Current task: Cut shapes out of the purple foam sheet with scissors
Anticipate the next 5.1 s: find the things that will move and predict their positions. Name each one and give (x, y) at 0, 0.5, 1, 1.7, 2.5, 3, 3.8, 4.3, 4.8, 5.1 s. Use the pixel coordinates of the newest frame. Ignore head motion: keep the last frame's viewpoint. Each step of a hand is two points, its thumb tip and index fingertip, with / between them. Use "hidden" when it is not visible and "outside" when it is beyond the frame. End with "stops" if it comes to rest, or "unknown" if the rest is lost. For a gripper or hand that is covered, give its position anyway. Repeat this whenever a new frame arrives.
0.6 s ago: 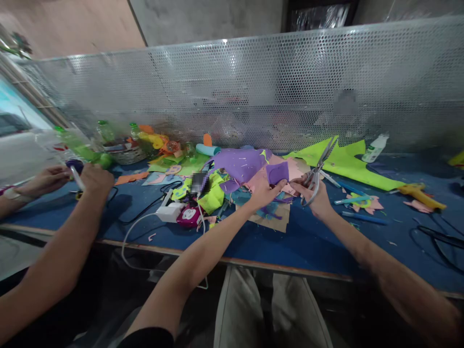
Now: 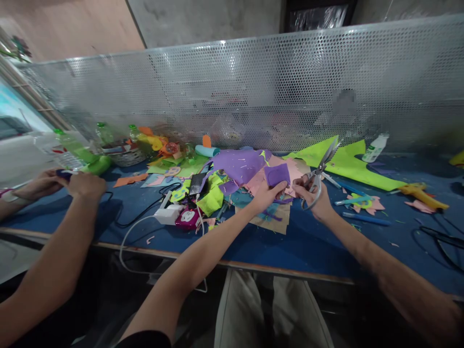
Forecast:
large silver scissors: (319, 172) (319, 171) (320, 171) (292, 190) stops
small purple foam piece: (277, 175) (279, 177) (281, 176) (261, 164) (270, 169) (271, 169) (269, 169) (274, 168) (264, 161) (272, 165)
left hand: (288, 181)/(282, 192) (290, 184)/(284, 194) (287, 181)/(287, 194) (270, 168)/(273, 180) (279, 173)/(280, 186) (280, 174)/(281, 187) (277, 172)/(274, 186) (281, 177)/(273, 188) (268, 166)/(270, 178) (277, 171)/(277, 185)
right hand: (294, 187)/(303, 185) (294, 188)/(304, 184) (296, 187)/(305, 184) (284, 198)/(291, 199) (287, 195)/(290, 203) stops

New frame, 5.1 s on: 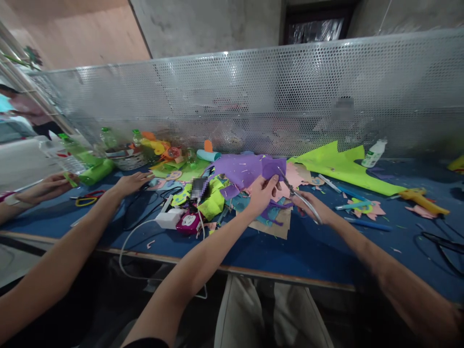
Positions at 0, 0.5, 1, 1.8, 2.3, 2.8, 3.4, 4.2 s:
small purple foam piece: (273, 169) (273, 175) (275, 177) (275, 177) (276, 176) (278, 177) (281, 180) (282, 183)
left hand: (278, 175)/(279, 190) (282, 180)/(280, 194) (284, 182)/(282, 194) (280, 178)/(279, 186) (283, 179)/(279, 191) (283, 181)/(278, 193) stops

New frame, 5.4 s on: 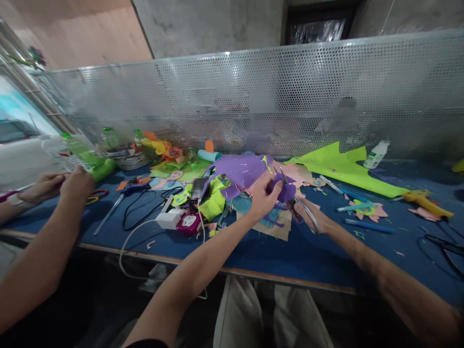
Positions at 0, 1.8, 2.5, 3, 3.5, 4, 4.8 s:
small purple foam piece: (282, 188) (275, 184) (275, 182) (274, 183) (274, 183) (274, 179) (272, 177)
right hand: (294, 206)/(291, 212) (289, 202)/(294, 209) (290, 201)/(297, 209) (287, 203)/(295, 208) (292, 201)/(299, 208) (287, 199)/(295, 207) (293, 201)/(296, 209)

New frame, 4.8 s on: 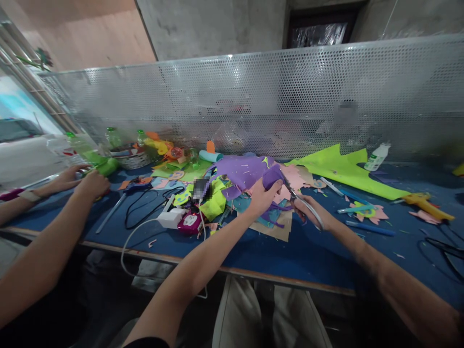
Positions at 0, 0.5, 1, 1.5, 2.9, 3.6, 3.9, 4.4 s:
small purple foam piece: (273, 178) (274, 178) (276, 180) (276, 179) (277, 181) (277, 181) (278, 182) (281, 183)

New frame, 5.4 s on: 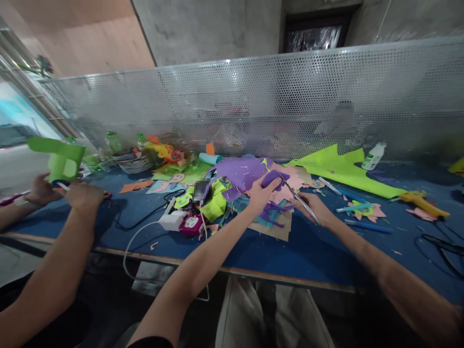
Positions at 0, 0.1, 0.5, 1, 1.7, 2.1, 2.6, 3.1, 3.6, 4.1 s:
left hand: (280, 179)/(279, 182) (280, 179)/(278, 183) (280, 180)/(280, 187) (280, 183)/(281, 186) (282, 182)/(281, 189) (283, 185)/(279, 192) (279, 178)/(278, 183) (283, 182)/(281, 188) stops

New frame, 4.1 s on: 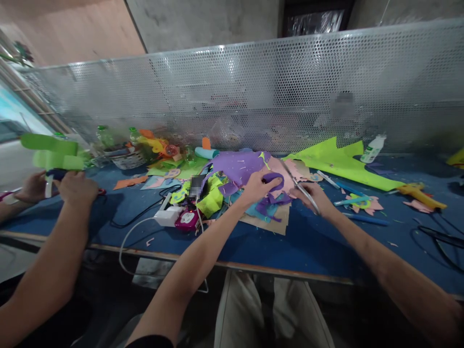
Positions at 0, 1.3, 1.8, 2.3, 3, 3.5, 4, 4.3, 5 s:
large silver scissors: (299, 187) (312, 173) (314, 170) (309, 172) (310, 173) (312, 171) (308, 174) stops
small purple foam piece: (273, 180) (292, 182) (290, 181) (289, 182) (287, 183) (288, 187) (278, 188) (282, 189) (285, 188)
left hand: (281, 180)/(280, 182) (281, 200)/(280, 198) (277, 180)/(272, 164) (286, 190)/(293, 175) (288, 196)/(285, 170) (291, 194)/(291, 177) (283, 186)/(278, 186) (290, 200)/(282, 188) (285, 183)/(284, 191)
right hand: (292, 190)/(300, 197) (301, 179)/(306, 181) (301, 180)/(306, 181) (301, 180)/(303, 178) (297, 182)/(293, 182) (296, 183)/(296, 183) (295, 184)/(292, 185) (294, 185)/(292, 187) (300, 184)/(295, 191)

